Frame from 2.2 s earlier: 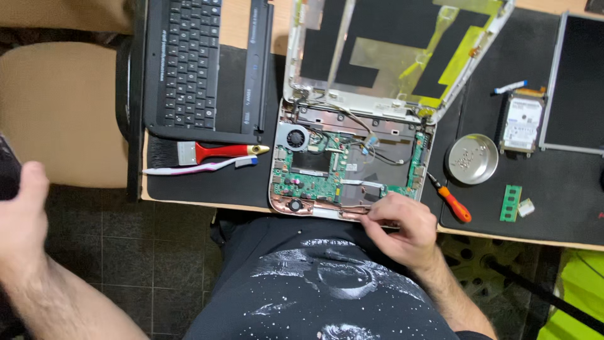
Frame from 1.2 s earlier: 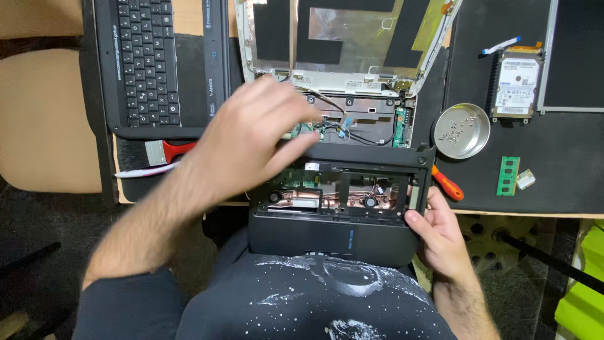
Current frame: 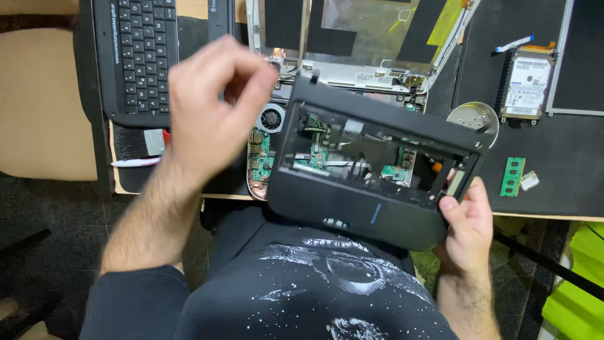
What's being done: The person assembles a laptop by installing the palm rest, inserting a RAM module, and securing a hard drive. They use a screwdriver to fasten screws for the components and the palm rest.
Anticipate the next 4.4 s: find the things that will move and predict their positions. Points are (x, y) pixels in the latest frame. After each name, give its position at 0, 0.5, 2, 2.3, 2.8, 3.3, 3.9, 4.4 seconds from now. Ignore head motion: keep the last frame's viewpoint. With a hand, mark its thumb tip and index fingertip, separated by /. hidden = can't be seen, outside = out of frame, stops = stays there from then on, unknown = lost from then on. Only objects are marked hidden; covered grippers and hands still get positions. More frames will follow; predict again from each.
black palm rest: (373, 162) (371, 163) (346, 157) (340, 159) (331, 156) stops
display cable with blue tape: (329, 87) (318, 80) (318, 80) (318, 79) (309, 81) (306, 77) (314, 80) (330, 89)
left hand: (269, 65)/(264, 87) (356, 152)/(331, 147) (306, 156)/(302, 155) (311, 162)/(308, 159) (308, 166)/(305, 164) (308, 166)/(303, 167) (309, 167)/(305, 168) (307, 172)/(304, 167)
right hand: (446, 198)/(451, 176) (440, 188)/(443, 167) (424, 169)/(461, 132) (349, 96)/(360, 96) (329, 90)/(357, 87) (336, 64)/(342, 77) (349, 75)/(315, 53) (366, 124)/(346, 93)

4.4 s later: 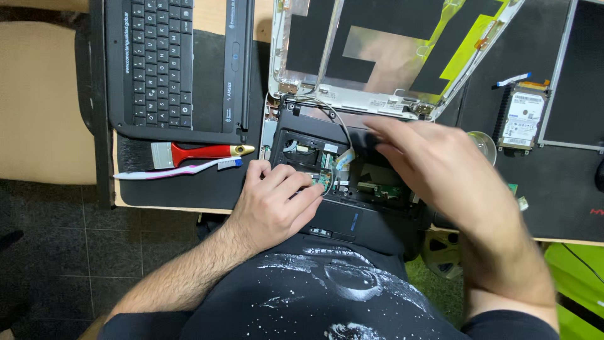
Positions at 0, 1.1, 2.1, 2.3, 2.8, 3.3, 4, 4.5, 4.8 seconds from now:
black palm rest: (347, 181) (349, 181) (347, 168) stops
orange-handled screwdriver: (458, 208) (458, 208) (458, 208) (458, 208) (458, 208) (458, 208) (450, 193) (468, 202) (468, 202)
left hand: (321, 194)/(319, 189) (320, 192)/(322, 193) (316, 182)/(318, 182) (316, 181)/(318, 181) (315, 180)/(317, 179) (315, 181)/(315, 180) (266, 216)/(251, 174) (261, 216)/(256, 175) (263, 198)/(255, 173)
right hand: (384, 152)/(366, 122) (370, 239)/(382, 203) (367, 224)/(379, 191) (367, 223)/(380, 192) (367, 227)/(380, 194) (366, 226)/(379, 197) (439, 202)/(448, 193) (435, 203)/(439, 197) (415, 204)/(419, 184)

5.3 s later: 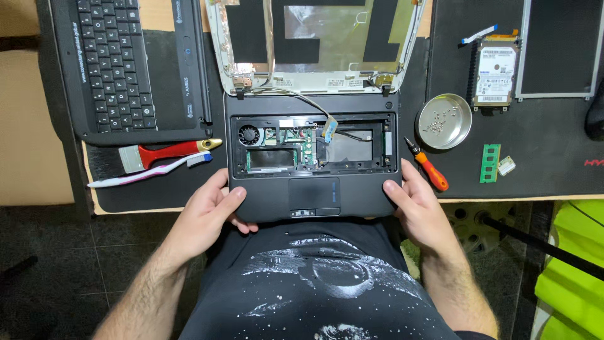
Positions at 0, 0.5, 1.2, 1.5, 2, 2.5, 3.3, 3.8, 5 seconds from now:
black palm rest: (313, 156) (314, 155) (312, 155) (312, 153) (312, 153) (311, 148) (314, 156) (314, 174) (318, 190)
opened laptop chassis with lid: (311, 90) (312, 90) (312, 90) (312, 88) (313, 88) (311, 88) (316, 95) (314, 105) (320, 124)
left hand: (240, 191)/(254, 180) (244, 188)/(255, 189) (242, 186)/(251, 190) (249, 190)/(253, 188) (256, 192)/(256, 185) (272, 198)/(255, 179) (236, 187)/(253, 193) (231, 182)/(238, 145) (229, 141)/(235, 110)
right hand: (403, 187)/(397, 167) (387, 181)/(373, 177) (385, 181)/(372, 181) (386, 181)/(372, 180) (377, 187)/(367, 176) (356, 192)/(372, 173) (390, 189)/(374, 188) (389, 199)/(387, 169) (399, 138)/(394, 120)

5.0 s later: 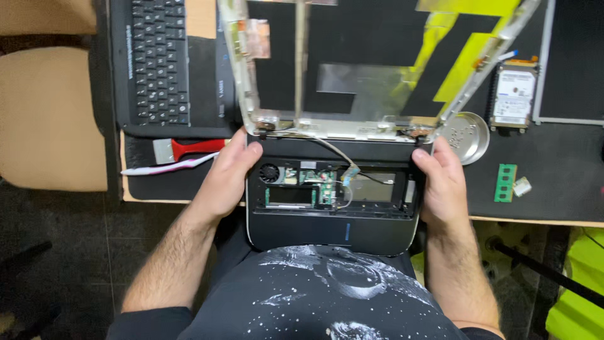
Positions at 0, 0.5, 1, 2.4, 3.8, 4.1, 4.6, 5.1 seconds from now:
black palm rest: (335, 195) (337, 199) (337, 202) (339, 174) (337, 156) stops
opened laptop chassis with lid: (342, 132) (344, 136) (344, 139) (348, 114) (343, 103) stops
left hand: (257, 141)/(264, 114) (256, 155)/(267, 127) (253, 181)/(261, 150) (268, 190)/(260, 147) (303, 210)/(304, 195) (308, 211)/(310, 191) (323, 199)/(318, 166) (325, 195)/(326, 174)
right hand: (416, 151)/(413, 134) (422, 160)/(415, 134) (421, 191)/(419, 160) (385, 211)/(419, 155) (363, 214)/(353, 200) (362, 213)/(356, 200) (354, 212)/(347, 187) (407, 212)/(408, 205)

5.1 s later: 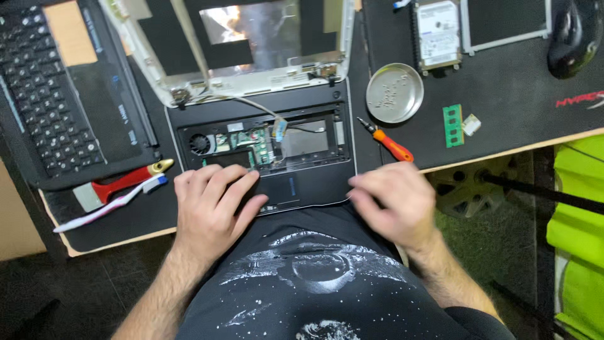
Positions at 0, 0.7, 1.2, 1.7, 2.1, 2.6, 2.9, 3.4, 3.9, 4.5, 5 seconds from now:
green RAM module: (453, 126) (429, 119) (443, 116) (327, 164) (264, 194) (225, 167) (230, 168) (233, 164) (231, 168) (237, 168) (240, 166)
left hand: (263, 195)/(257, 174) outside outside/(282, 300) (277, 228)/(245, 183) (240, 207)/(228, 187) (216, 206)/(198, 202) (222, 210)/(200, 201) (221, 205)/(203, 200) (225, 205)/(206, 198) (252, 221)/(209, 177) (250, 222)/(209, 182)
right hand: (352, 187)/(350, 182) (431, 132)/(435, 118) (453, 125)/(452, 111) (333, 164)/(335, 153) (271, 193)/(264, 186) (224, 163)/(213, 165) (228, 165)/(218, 166) (233, 163)/(223, 163) (228, 165)/(219, 167) (226, 166)/(220, 161) (233, 183)/(223, 164)

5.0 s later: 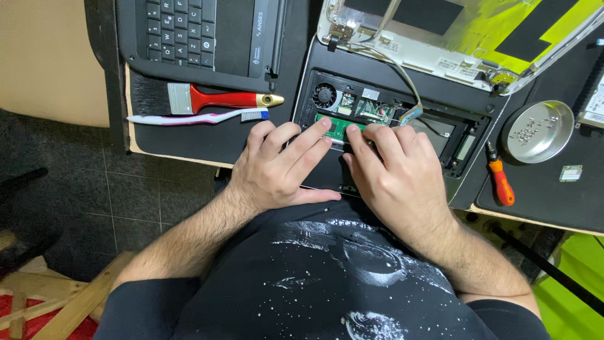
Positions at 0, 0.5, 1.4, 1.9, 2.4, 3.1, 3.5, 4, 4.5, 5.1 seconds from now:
small wireless card: (570, 174) (570, 174) (569, 170) (564, 183) (569, 181) (583, 179) stops
orange-handled screwdriver: (500, 178) (500, 178) (500, 178) (500, 178) (500, 178) (529, 185) (416, 146) (401, 144) (402, 145) (418, 140)
left hand: (346, 197)/(324, 139) (347, 203)/(330, 142) (398, 162)/(392, 147) (395, 164)/(385, 154) (380, 177)/(374, 150) (377, 171)/(367, 149) (382, 180)/(370, 145) (375, 156)/(372, 137) (377, 141)/(375, 136) (386, 130)/(382, 128)
right hand: (347, 150)/(352, 128) (364, 175)/(369, 167) (559, 175)/(571, 177) (549, 178)/(589, 170) (566, 175)/(585, 177) (524, 185)/(528, 172) (419, 151)/(422, 141) (411, 144)/(401, 142) (409, 146)/(403, 146) (426, 142)/(422, 138)

